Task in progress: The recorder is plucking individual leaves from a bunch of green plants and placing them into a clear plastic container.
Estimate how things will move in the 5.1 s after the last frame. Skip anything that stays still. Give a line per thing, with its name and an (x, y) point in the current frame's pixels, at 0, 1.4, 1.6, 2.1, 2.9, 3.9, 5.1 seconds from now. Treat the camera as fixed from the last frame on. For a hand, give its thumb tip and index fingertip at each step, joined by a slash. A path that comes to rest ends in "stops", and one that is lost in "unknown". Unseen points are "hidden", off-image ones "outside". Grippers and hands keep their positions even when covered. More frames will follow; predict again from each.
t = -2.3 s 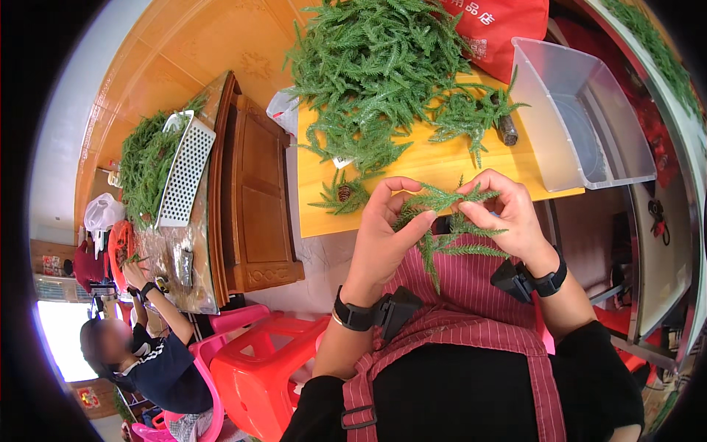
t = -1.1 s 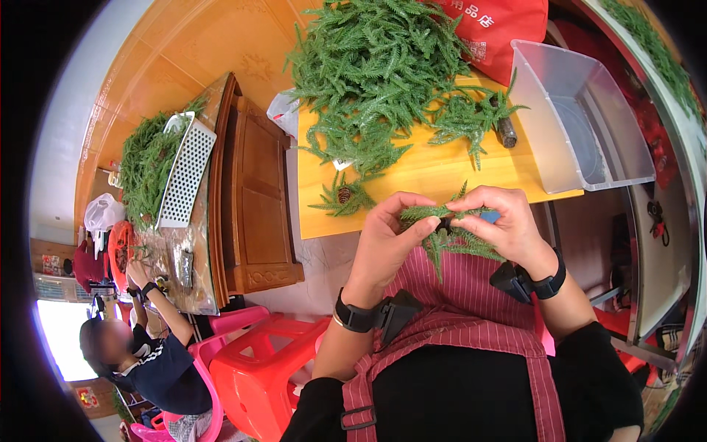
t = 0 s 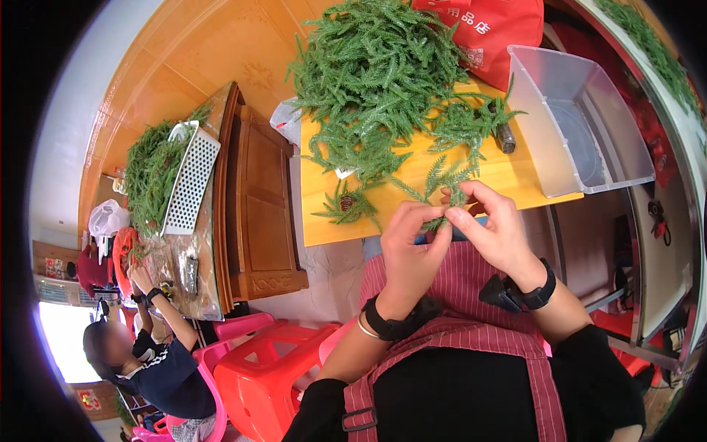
green artificial pine sprig: (446, 197) (448, 218) (449, 217) (448, 204) (447, 210) (443, 218) (442, 217)
left hand: (445, 224)/(439, 209) (429, 217)/(429, 212) (432, 216)/(433, 210) (432, 213)/(428, 208) (430, 208)/(425, 202) (422, 206)/(426, 199) (429, 210)/(429, 202)
right hand: (452, 210)/(456, 196) (459, 221)/(459, 204) (461, 212)/(461, 199) (463, 204)/(453, 187) (467, 204)/(460, 198) (460, 206)/(452, 212) (449, 208)/(453, 196)

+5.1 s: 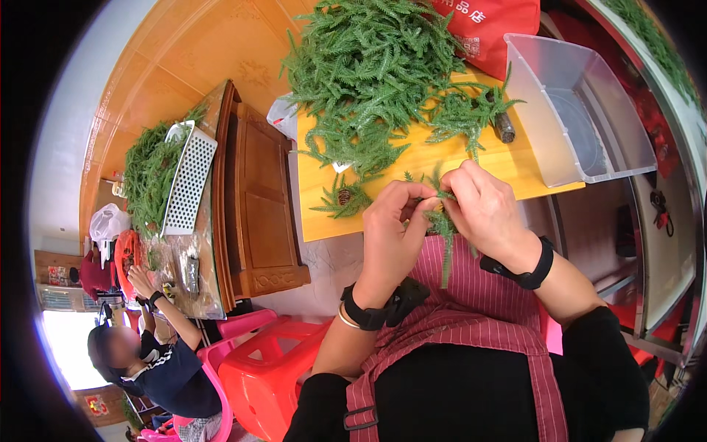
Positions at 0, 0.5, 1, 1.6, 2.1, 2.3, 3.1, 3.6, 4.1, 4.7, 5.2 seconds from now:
green artificial pine sprig: (441, 208) (443, 205) (444, 221) (444, 222) (446, 227) (447, 227) (447, 235) (450, 230) (453, 247) (458, 240) (453, 241)
left hand: (427, 201)/(428, 193) (427, 212)/(425, 199) (433, 232)/(437, 230) (432, 244)/(447, 233) (430, 239)/(438, 225) (434, 243)/(439, 231) (432, 251)/(437, 239) (432, 244)/(434, 234) (437, 242)/(440, 233) (442, 242)/(449, 227) (439, 244)/(451, 234)
right hand: (448, 199)/(452, 187) (451, 201)/(456, 188) (456, 219)/(459, 218) (456, 223)/(448, 226) (453, 222)/(447, 223) (455, 222)/(447, 218) (452, 231)/(449, 219) (455, 242)/(458, 222) (463, 234)/(464, 232) (463, 235)/(460, 228) (465, 259)/(466, 240)

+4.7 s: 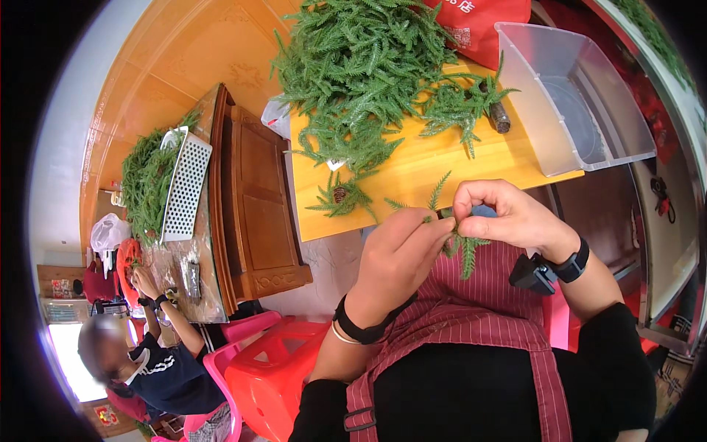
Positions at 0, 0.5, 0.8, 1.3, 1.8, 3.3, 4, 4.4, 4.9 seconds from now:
green artificial pine sprig: (455, 234) (451, 236) (444, 235) (444, 228) (437, 216) (453, 224) (457, 233) (457, 225) (455, 220)
left hand: (439, 237)/(446, 221) (436, 240)/(448, 229) (430, 232)/(438, 223) (424, 227)/(431, 216) (426, 235)/(435, 221) (437, 228)/(436, 218) (443, 221)/(445, 213) (445, 234)/(457, 222) (438, 236)/(455, 223)
right hand: (460, 229)/(457, 222) (463, 254)/(464, 235) (457, 239)/(462, 222) (454, 221)/(460, 212) (455, 244)/(457, 231) (461, 222)/(456, 215) (470, 212)/(466, 208) (477, 208)/(475, 216) (470, 233)/(472, 232)

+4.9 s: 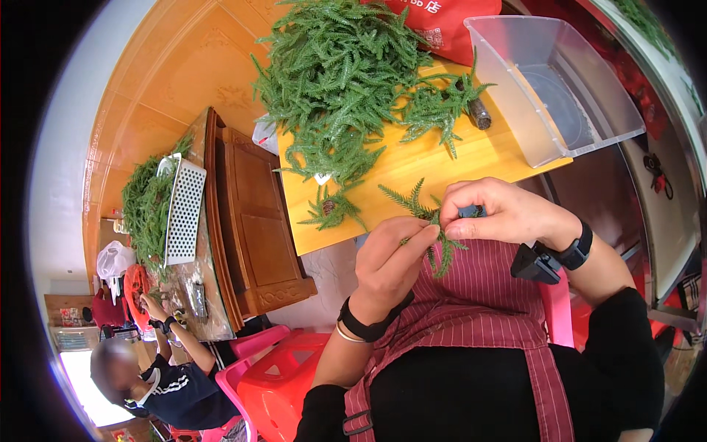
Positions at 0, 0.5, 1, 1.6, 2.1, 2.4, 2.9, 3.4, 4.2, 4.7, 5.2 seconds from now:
green artificial pine sprig: (434, 223) (433, 220) (432, 223) (449, 255) (452, 247) (444, 243) (442, 233) stops
left hand: (421, 240)/(433, 226) (426, 233)/(432, 224) (424, 235)/(430, 226) (436, 253)/(447, 237) (436, 234)/(436, 227) (429, 221)/(429, 216) (418, 210)/(420, 214) (418, 216)/(420, 209) (423, 212)/(425, 209) (429, 220)/(430, 212) (424, 225)/(422, 217)
right hand: (450, 234)/(453, 233) (445, 236)/(450, 236) (446, 237)/(448, 235) (463, 255)/(463, 240) (458, 240)/(460, 223) (461, 219)/(461, 210) (448, 208)/(450, 196) (453, 228)/(444, 205) (449, 226)/(451, 205) (447, 223)/(455, 207) (443, 227)/(448, 215)

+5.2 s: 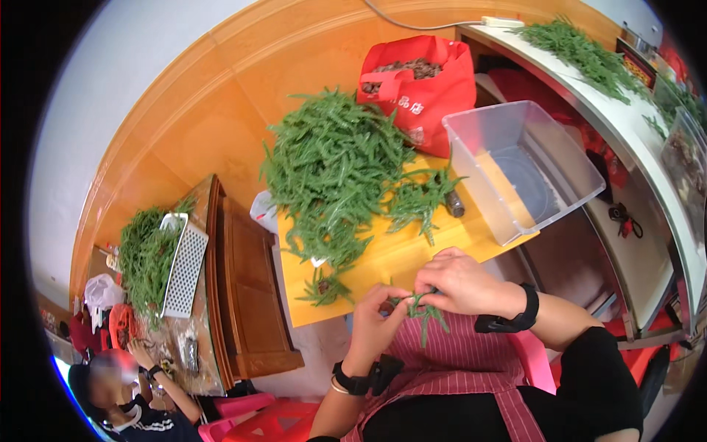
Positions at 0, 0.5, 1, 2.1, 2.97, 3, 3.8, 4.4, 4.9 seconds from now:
green artificial pine sprig: (419, 307) (408, 310) (396, 316) (412, 280) (386, 240) stops
left hand: (407, 302)/(405, 295) (398, 303)/(396, 300) (385, 297)/(387, 297) (401, 301)/(364, 258) (396, 302)/(392, 279) (397, 301)/(392, 279) (408, 288)/(406, 272) (411, 294)/(409, 280) (413, 294)/(410, 278)
right hand: (422, 302)/(426, 292) (415, 306)/(416, 296) (403, 294)/(402, 291) (419, 272)/(418, 269) (427, 222)/(427, 217) (429, 223)/(430, 218) (429, 73)/(419, 66) (382, 90)/(383, 97) (406, 99)/(393, 79)

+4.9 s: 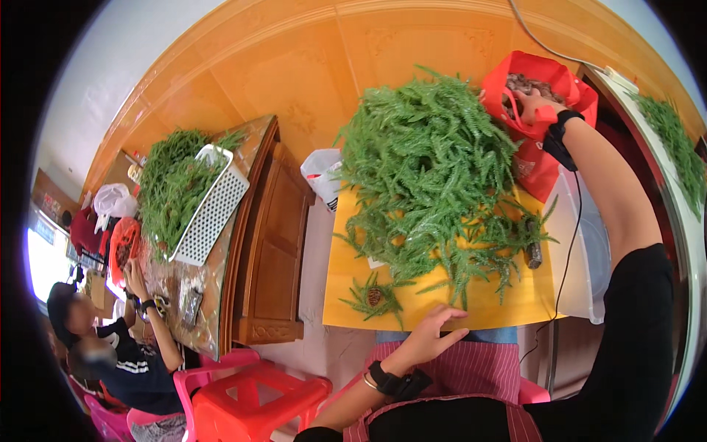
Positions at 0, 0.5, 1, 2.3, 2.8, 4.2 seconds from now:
handful of brown pine cones: hidden hidden hidden (524, 96) (604, 127) (510, 217)
right hand: (522, 119)/(512, 91) (515, 120)/(510, 104) (514, 115)/(508, 102) (519, 101)/(520, 90) (578, 141)/(576, 119) (538, 206)/(538, 197)

